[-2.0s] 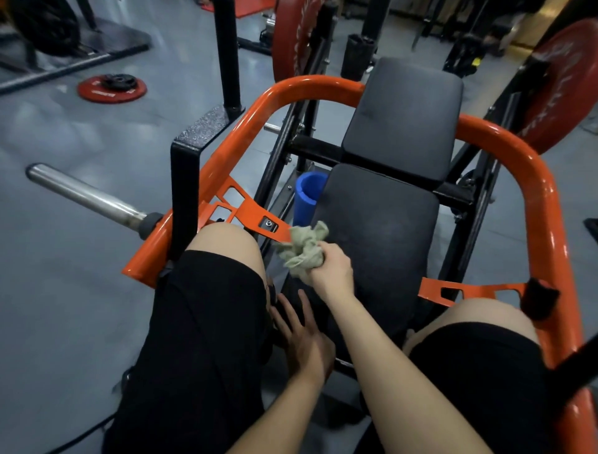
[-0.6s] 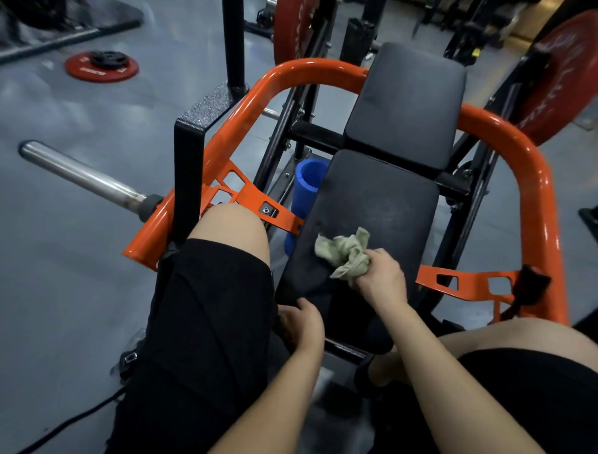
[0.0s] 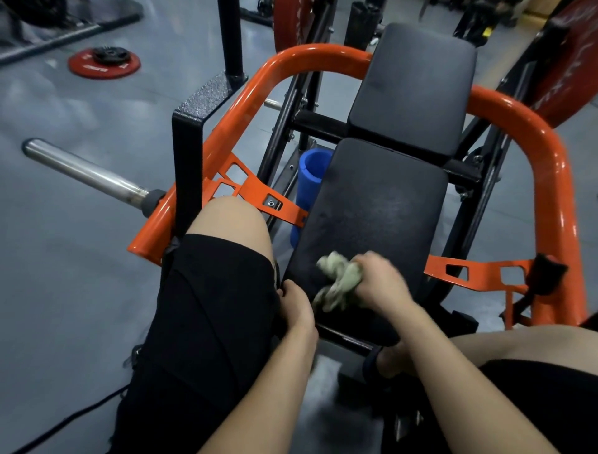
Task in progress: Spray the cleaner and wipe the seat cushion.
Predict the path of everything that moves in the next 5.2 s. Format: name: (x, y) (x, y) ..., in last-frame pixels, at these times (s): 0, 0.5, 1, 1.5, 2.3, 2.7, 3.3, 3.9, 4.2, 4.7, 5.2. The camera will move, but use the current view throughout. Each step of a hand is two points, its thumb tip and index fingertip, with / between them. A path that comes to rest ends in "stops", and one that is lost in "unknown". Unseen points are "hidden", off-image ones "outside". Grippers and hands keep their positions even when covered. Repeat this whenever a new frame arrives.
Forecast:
pale green cleaning cloth: (337, 280) (302, 285) (345, 242) (307, 289) (305, 235) (307, 244) (309, 259) (336, 226) (285, 269) (280, 274) (357, 171)
left hand: (287, 286)/(287, 287) (290, 296)/(285, 289) (293, 297)/(281, 288) (303, 297)/(302, 298) (322, 296)/(295, 267) (332, 237)/(337, 212) (321, 198)/(339, 194) (304, 198)/(338, 200) (307, 202)/(339, 202) (317, 186)/(337, 183) (307, 172)/(322, 167)
right hand: (350, 279)/(352, 275) (315, 299)/(314, 290) (359, 257)/(366, 226) (312, 294)/(311, 289) (319, 245)/(313, 225) (328, 285)/(325, 268) (320, 284)/(328, 258) (344, 252)/(353, 231) (298, 282)/(294, 264) (296, 292)/(295, 273) (375, 185)/(381, 171)

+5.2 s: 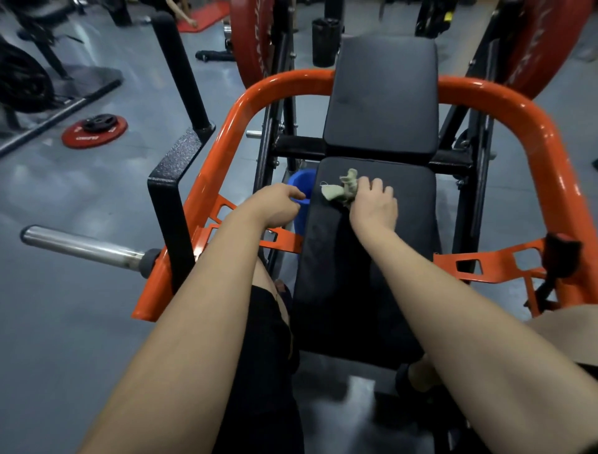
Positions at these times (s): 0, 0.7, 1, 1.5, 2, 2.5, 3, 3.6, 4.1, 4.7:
pale green cleaning cloth: (342, 188) (298, 331) (322, 208) (299, 314) (411, 343) (373, 317) (415, 320) (404, 314) (412, 239) (445, 188)
left hand: (290, 204)/(305, 194) (282, 222)/(312, 211) (292, 230)/(312, 220) (297, 228)/(316, 218) (307, 239)/(317, 232) (306, 249)/(314, 244) (307, 249)/(318, 244) (310, 245)/(321, 241) (371, 216)/(375, 199) (396, 269)/(359, 200)
right hand: (363, 198)/(365, 183) (311, 348)/(311, 327) (334, 220)/(337, 205) (304, 337)/(315, 317) (407, 324)/(410, 313) (387, 318)/(385, 307) (418, 312)/(423, 302) (421, 322)/(424, 302) (427, 232)/(426, 215) (447, 185)/(453, 173)

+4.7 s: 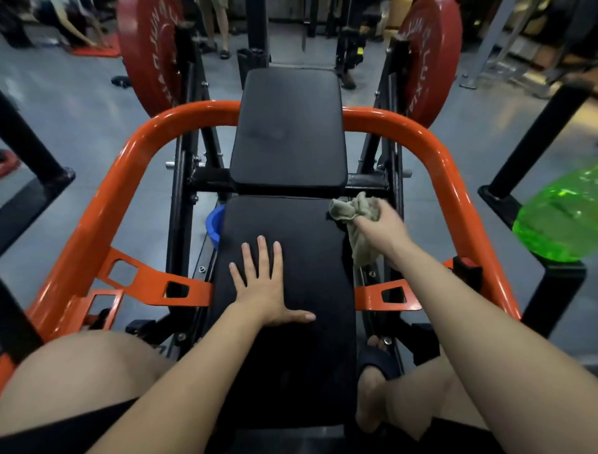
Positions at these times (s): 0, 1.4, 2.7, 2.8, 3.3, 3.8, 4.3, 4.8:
pale green cleaning cloth: (356, 222) (347, 222) (359, 227) (352, 212) (354, 219) (358, 220) (361, 235) (366, 281)
right hand: (357, 219)/(362, 206) (341, 227)/(352, 230) (356, 222)/(355, 218) (347, 210)/(352, 205) (343, 234)/(344, 225) (349, 215)/(363, 218) (362, 226)/(366, 224) (356, 262)/(356, 271)

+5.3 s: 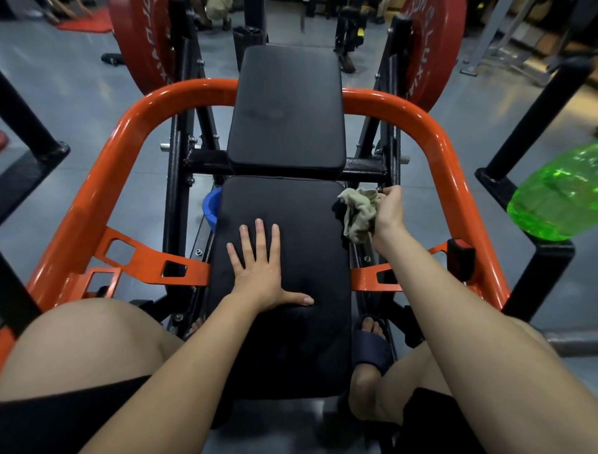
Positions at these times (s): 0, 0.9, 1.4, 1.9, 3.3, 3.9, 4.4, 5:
pale green cleaning cloth: (360, 212) (356, 239) (349, 205) (365, 304) (363, 301) (351, 231) (367, 343) (356, 255)
right hand: (384, 188)/(363, 199) (355, 218)/(349, 241) (354, 207)/(346, 210) (358, 302)/(359, 311) (354, 299)/(357, 301) (346, 227)/(345, 235) (366, 345)/(380, 353) (363, 248)/(356, 254)

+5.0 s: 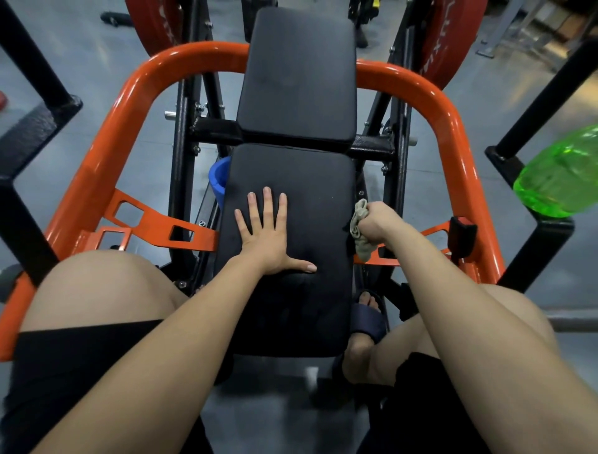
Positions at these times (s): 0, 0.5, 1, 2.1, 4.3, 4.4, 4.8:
pale green cleaning cloth: (360, 227) (360, 260) (369, 312) (366, 313) hidden (368, 288) (372, 302)
right hand: (368, 221)/(360, 227) (357, 258)/(355, 254) (360, 312)/(357, 313) (364, 308)/(361, 314) unknown

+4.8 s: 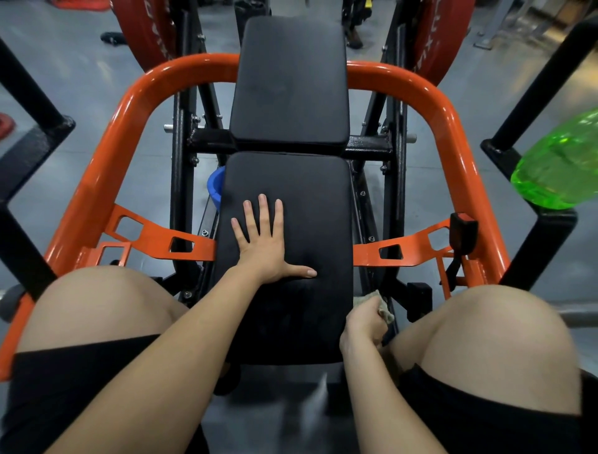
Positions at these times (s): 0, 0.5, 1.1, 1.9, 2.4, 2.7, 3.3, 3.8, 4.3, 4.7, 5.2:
pale green cleaning cloth: (375, 304) (373, 298) (374, 291) (364, 283) (365, 295) (367, 300) (365, 295) (372, 324) (366, 296) (370, 295) (364, 297)
right hand: (378, 296)/(366, 309) (380, 297)/(369, 306) (367, 287)/(366, 301) (352, 284)/(359, 286) (369, 290)/(371, 300) (377, 294)/(370, 306) (365, 288)/(378, 294) (369, 312)/(371, 329) (364, 293)/(377, 296) (359, 301)/(375, 298) (357, 292)/(371, 295)

